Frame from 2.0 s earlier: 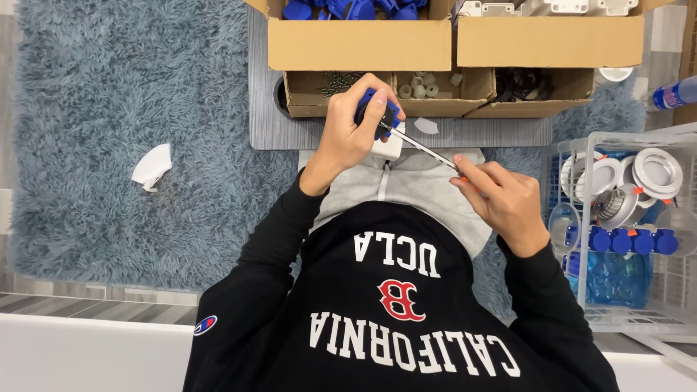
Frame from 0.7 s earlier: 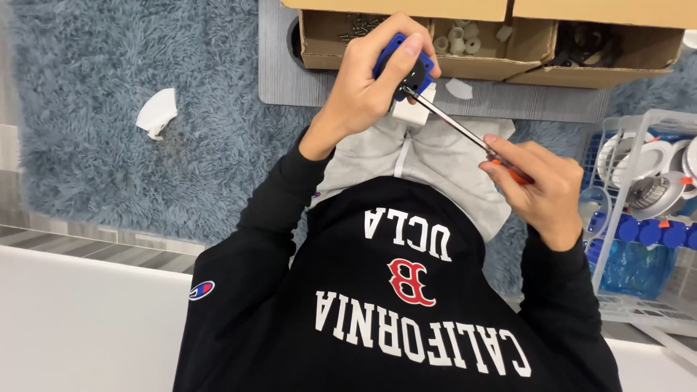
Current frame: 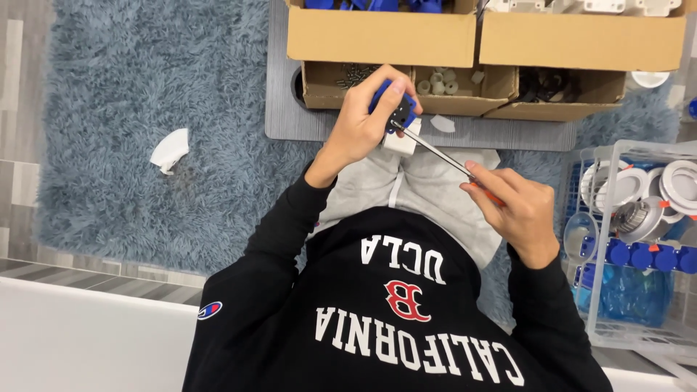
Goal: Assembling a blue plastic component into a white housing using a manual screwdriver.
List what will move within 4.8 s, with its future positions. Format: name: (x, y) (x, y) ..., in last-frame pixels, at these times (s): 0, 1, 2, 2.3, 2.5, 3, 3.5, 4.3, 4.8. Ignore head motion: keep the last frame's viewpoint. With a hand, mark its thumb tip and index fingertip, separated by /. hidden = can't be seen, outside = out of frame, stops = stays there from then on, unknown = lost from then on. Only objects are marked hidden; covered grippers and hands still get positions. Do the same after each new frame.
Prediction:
orange-handled screwdriver: (456, 166) (447, 153) (426, 167) (429, 164) (425, 172) (401, 188) (406, 191) stops
blue flip-lid socket with black back: (394, 107) (387, 88) (380, 92) (381, 91) (378, 99) (375, 80) (436, 142) (442, 170) (446, 173)
left hand: (402, 87)/(412, 98) (395, 66)/(400, 80) (391, 68)/(393, 82) (390, 70)/(394, 84) (392, 81)/(399, 86) (407, 111)/(393, 49) (448, 146)/(460, 122) (437, 137)/(454, 158) (440, 149)/(456, 176)
right hand: (467, 181)/(472, 163) (458, 180)/(458, 159) (433, 194)/(423, 170) (433, 191)/(431, 162) (427, 199)/(421, 173) (416, 200)/(415, 178) (418, 182)/(462, 136) (427, 193)/(452, 146) (503, 157)/(471, 162)

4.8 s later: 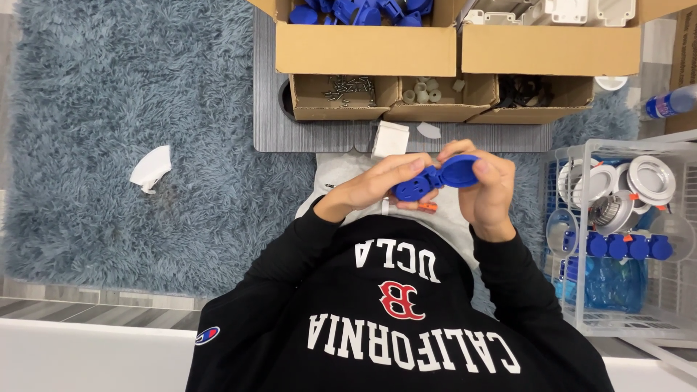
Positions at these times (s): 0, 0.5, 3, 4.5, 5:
blue flip-lid socket with black back: (427, 181) (425, 182) (416, 163) (403, 152) (400, 147)
left hand: (419, 158)/(436, 183) (423, 168)/(442, 166) (429, 185)/(430, 141) (421, 178)/(409, 125) (416, 177)/(407, 128)
right hand: (479, 163)/(449, 169) (407, 195)/(436, 154) unknown

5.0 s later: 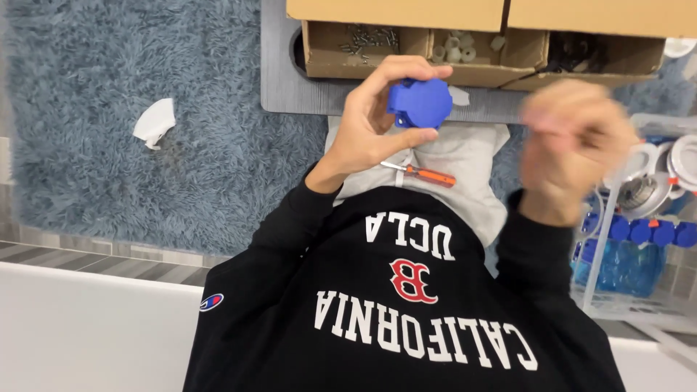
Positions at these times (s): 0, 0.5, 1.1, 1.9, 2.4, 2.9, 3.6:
blue flip-lid socket with black back: (419, 103) (426, 109) (425, 108) (425, 107) (444, 111) (449, 104) (442, 113)
left hand: (436, 141)/(430, 79) (434, 148)/(429, 85) (427, 141)/(429, 79) (433, 139)/(421, 75) (446, 144)/(441, 90) (436, 141)/(432, 98) (422, 145)/(425, 107)
right hand: (556, 127)/(563, 131) (523, 112)/(500, 119) (528, 108)/(494, 104) (506, 111)/(487, 115) (473, 111)/(467, 93) (458, 117)/(465, 72) (421, 147)/(481, 76)

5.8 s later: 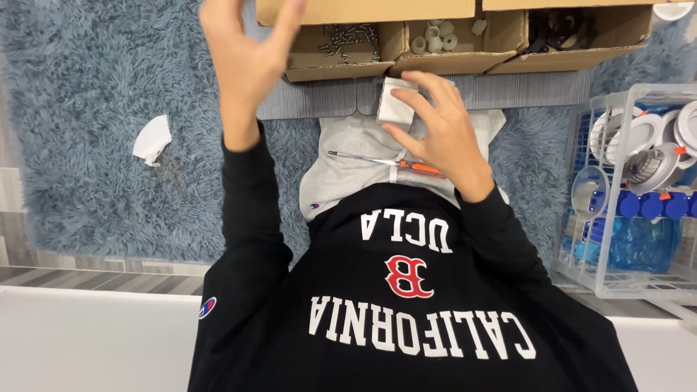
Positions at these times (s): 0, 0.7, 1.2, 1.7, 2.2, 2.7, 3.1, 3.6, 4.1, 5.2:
empty white plastic housing: (397, 101) (421, 124) (431, 124) (429, 118) (428, 106) (438, 108) (447, 102) (436, 101) (431, 97) (446, 110)
left hand: (304, 11)/outside (381, 140)/(378, 92) (401, 139)/(412, 87) (407, 147)/(405, 82) (429, 142)/(408, 92) (416, 139)/(389, 80) (410, 144)/(396, 75) (390, 115)/(418, 91) (419, 154)/(402, 74) (417, 154)/(403, 76)
right hand: (386, 126)/(395, 94) (410, 156)/(436, 81) (408, 161)/(448, 91) (408, 162)/(446, 85) (436, 130)/(450, 73) (443, 145)/(457, 84) (445, 146)/(480, 74) (421, 145)/(452, 92) (433, 150)/(457, 96) (456, 136)/(455, 65)

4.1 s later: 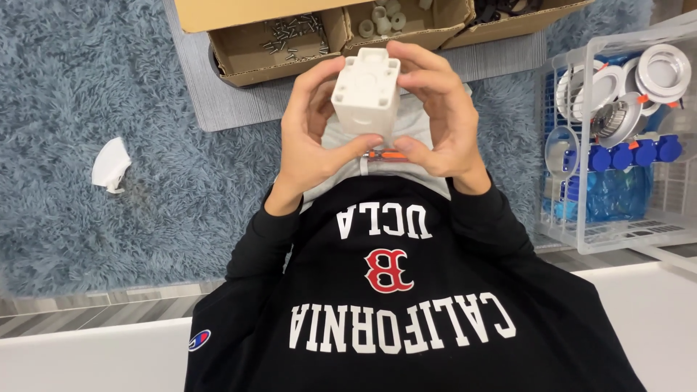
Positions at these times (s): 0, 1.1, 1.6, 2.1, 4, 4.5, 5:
empty white plastic housing: (366, 93) (383, 105) (379, 96) (380, 93) hidden hidden hidden
left hand: (378, 146)/(343, 65) (377, 146)/(343, 68) (375, 145)/(340, 57) (379, 142)/(346, 67) (380, 120)/(382, 108) (383, 124)/(386, 111) (377, 124)/(380, 111)
right hand: (389, 142)/(402, 82) (408, 124)/(396, 48) (397, 132)/(391, 70) (427, 109)/(405, 54) unknown

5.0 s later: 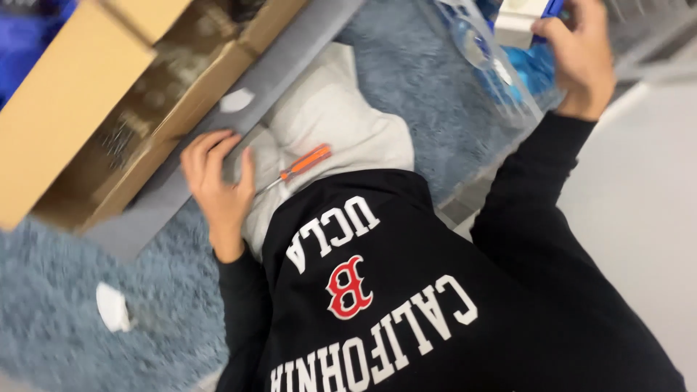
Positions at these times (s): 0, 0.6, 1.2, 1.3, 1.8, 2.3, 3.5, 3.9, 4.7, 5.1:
assembled white housing with blue socket: (527, 19) (213, 152) (216, 145) stops
small white cable gland cap: hidden (209, 154) (200, 152) (201, 154) (196, 153) (194, 156) (141, 183) (139, 181) (145, 178) (132, 188)
left hand: (249, 151)/(239, 141) (212, 172)/(188, 144) (217, 151)/(195, 148) (225, 149)/(193, 152) (214, 151)/(184, 147) (213, 155)/(186, 144) (127, 186)/(142, 165) (123, 185)/(134, 155) (153, 180)/(134, 167) (99, 191)/(134, 159)
right hand: (538, 36)/outside (239, 169)/(194, 134) (240, 161)/(198, 130) (243, 160)/(199, 130) (242, 161)/(198, 129) (240, 160)/(199, 129) (239, 160)/(196, 126) (231, 163)/(196, 130) stops

